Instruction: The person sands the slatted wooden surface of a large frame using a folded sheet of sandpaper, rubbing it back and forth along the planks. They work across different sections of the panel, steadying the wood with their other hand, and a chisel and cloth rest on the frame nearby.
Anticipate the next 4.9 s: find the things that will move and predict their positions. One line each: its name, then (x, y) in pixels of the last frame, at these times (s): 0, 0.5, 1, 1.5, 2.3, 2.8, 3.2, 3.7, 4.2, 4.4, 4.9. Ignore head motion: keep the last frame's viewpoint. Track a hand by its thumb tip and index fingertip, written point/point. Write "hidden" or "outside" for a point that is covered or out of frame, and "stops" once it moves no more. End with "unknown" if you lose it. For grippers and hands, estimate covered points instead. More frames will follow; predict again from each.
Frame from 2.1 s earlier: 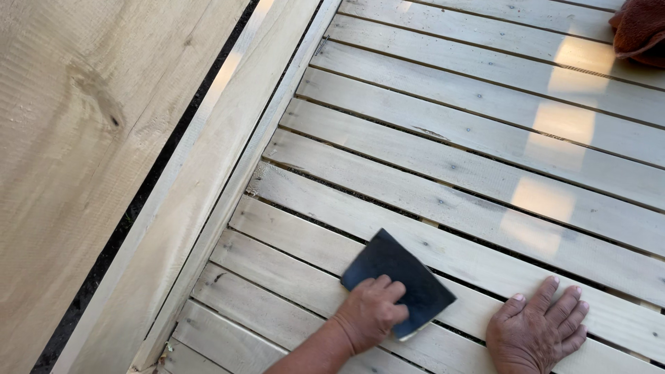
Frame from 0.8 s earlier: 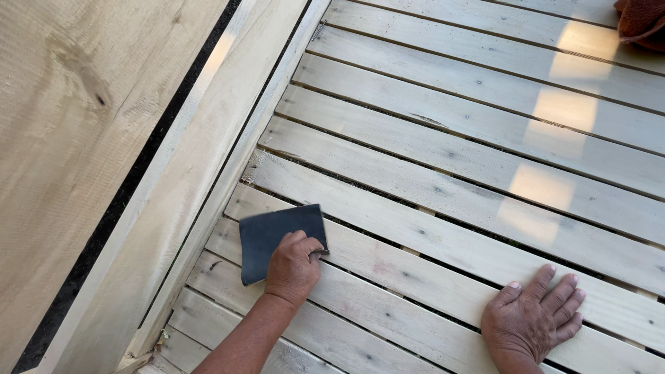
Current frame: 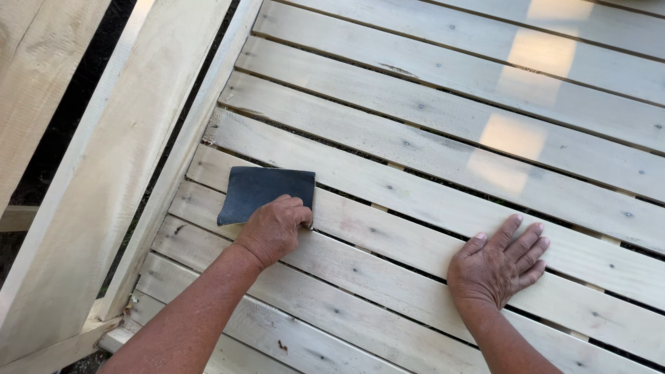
dark folded sandpaper sheet: (268, 197) (264, 200) (268, 206) (296, 215) (293, 197) (319, 204) (393, 236) (301, 206) (287, 200) (394, 233) (374, 221)
left hand: (298, 218)/(304, 225) (292, 226)/(298, 227) (306, 232)/(310, 237) (330, 243)/(334, 249) (313, 225)/(322, 232) (333, 227)/(342, 238) (413, 269)/(418, 279) (317, 234)/(331, 240) (304, 227)/(322, 230) (411, 271)/(420, 274) (390, 252)/(403, 258)
right hand: (479, 236)/(521, 216) (475, 235)/(519, 216) (488, 239)/(531, 220) (502, 240)/(545, 221) (520, 242)/(562, 223) (528, 245)/(570, 225) (528, 246)/(569, 226) (510, 247)/(548, 229) (490, 236)/(519, 217) (493, 237)/(507, 215) (632, 354)/(663, 348)

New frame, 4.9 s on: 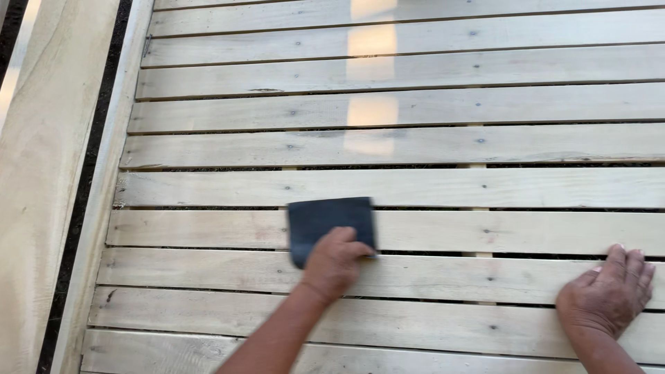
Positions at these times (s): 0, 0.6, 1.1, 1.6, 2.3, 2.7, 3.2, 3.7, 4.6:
dark folded sandpaper sheet: (331, 231) (331, 227) (363, 234) (479, 237) (382, 227) (548, 225) (530, 231) (470, 235) (641, 227)
left hand: (356, 254)/(370, 256) (356, 250)/(370, 250) (389, 258)/(406, 257) (505, 270)/(524, 263) (407, 251)/(422, 247) (574, 254)/(596, 252) (559, 256)/(580, 256) (492, 259)/(513, 261) outside
right hand: (599, 265)/(621, 249) (583, 259)/(608, 234) (568, 265)/(592, 241) (557, 268)/(580, 244) (588, 274)/(603, 238) outside (649, 275)/outside (633, 280)/(662, 251) outside

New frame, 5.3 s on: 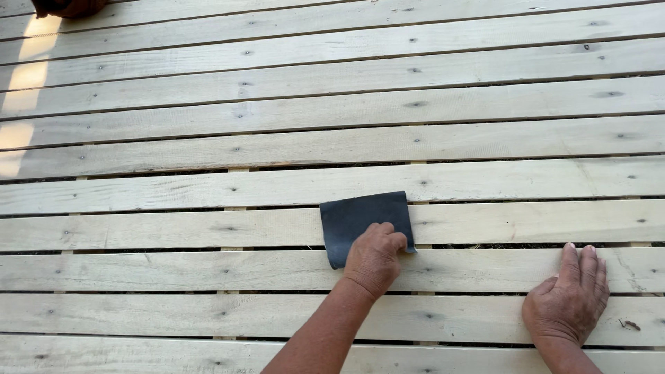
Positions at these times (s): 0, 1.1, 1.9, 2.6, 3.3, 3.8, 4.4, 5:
dark folded sandpaper sheet: (367, 228) (228, 237) (295, 229) (270, 234) (340, 229) (353, 223) (373, 221) (354, 227)
left hand: (392, 248)/(402, 253) (254, 253)/(264, 259) (306, 254)/(314, 256) (291, 254)/(302, 258) (353, 252)/(364, 258) (370, 246)/(382, 250) (387, 243)/(399, 249) (366, 253)/(377, 257)
right hand: (553, 274)/(570, 249) (556, 280)/(574, 253) (571, 281)/(587, 259) (578, 278)/(595, 258) (579, 278)/(593, 256) (578, 274)/(588, 250) (473, 255)/(483, 225) (480, 260)/(489, 228)

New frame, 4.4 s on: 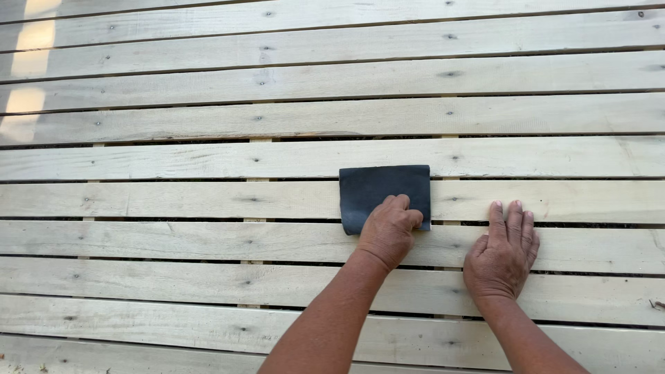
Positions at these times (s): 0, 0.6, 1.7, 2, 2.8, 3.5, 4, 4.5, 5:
dark folded sandpaper sheet: (386, 198) (367, 204) (363, 208) (271, 206) (333, 205) (413, 205) (400, 210) (363, 205) (347, 198)
left hand: (400, 221)/(411, 227) (377, 230)/(389, 234) (376, 229)/(388, 235) (290, 224)/(302, 227) (347, 222)/(360, 228) (434, 233)/(445, 235) (418, 235)/(432, 237) (382, 229)/(396, 229) (368, 219)/(381, 222)
right hand: (485, 235)/(498, 205) (492, 240)/(504, 209) (488, 242)/(501, 211) (489, 242)/(501, 211) (490, 240)/(503, 210) (486, 240)/(499, 209) (478, 245)/(492, 213) (472, 240)/(489, 209) (556, 229)/(567, 196)

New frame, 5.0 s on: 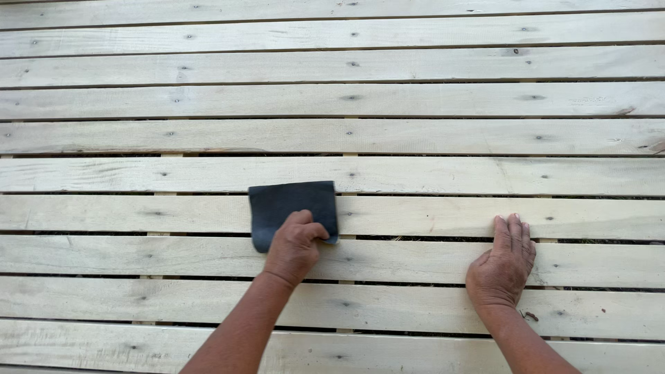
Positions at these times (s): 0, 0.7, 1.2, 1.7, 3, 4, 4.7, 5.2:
dark folded sandpaper sheet: (294, 215) (354, 222) (301, 224) (286, 224) (420, 227) (396, 263) (403, 283) (328, 265)
left hand: (315, 236)/(327, 239) (376, 244)/(386, 249) (321, 246)/(334, 249) (306, 246)/(318, 246) (442, 256)/(454, 256) (422, 289)/(435, 252) (415, 308)/(433, 277) (361, 286)/(356, 245)
right hand: (494, 246)/(502, 214) (457, 254)/(469, 221) (457, 255)/(467, 222) (464, 257)/(472, 224) (470, 260)/(480, 229) (479, 266)/(486, 232) (487, 262)/(493, 231) (477, 251)/(495, 226)

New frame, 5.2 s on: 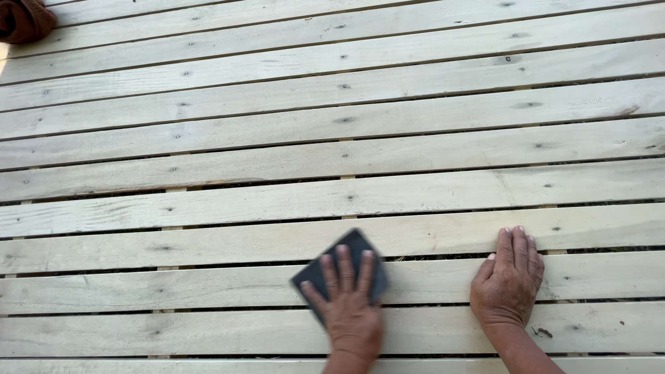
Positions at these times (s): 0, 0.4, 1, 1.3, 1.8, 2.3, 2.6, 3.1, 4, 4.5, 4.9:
dark folded sandpaper sheet: (340, 278) (283, 280) (302, 281) (534, 277) (501, 271) (372, 254) (413, 264) (522, 262) (322, 266) (347, 248) (466, 247)
left hand: (374, 298)/(367, 257) (322, 276)/(311, 242) (339, 268)/(318, 238) (561, 301)/(571, 263) (523, 285)/(528, 242) (405, 245)/(391, 212) (444, 280)/(442, 243) (558, 282)/(560, 245) (354, 259)/(347, 233) (365, 261)/(377, 243) (481, 269)/(505, 240)
right hand: (491, 255)/(508, 228) (472, 247)/(491, 217) (601, 268)/(644, 244) (591, 272)/(630, 248) (587, 281)/(608, 249) (593, 282)/(615, 250) (594, 282)/(617, 250) (580, 281)/(604, 250) (568, 282)/(594, 251) (574, 288)/(598, 256) (575, 288)/(600, 257)

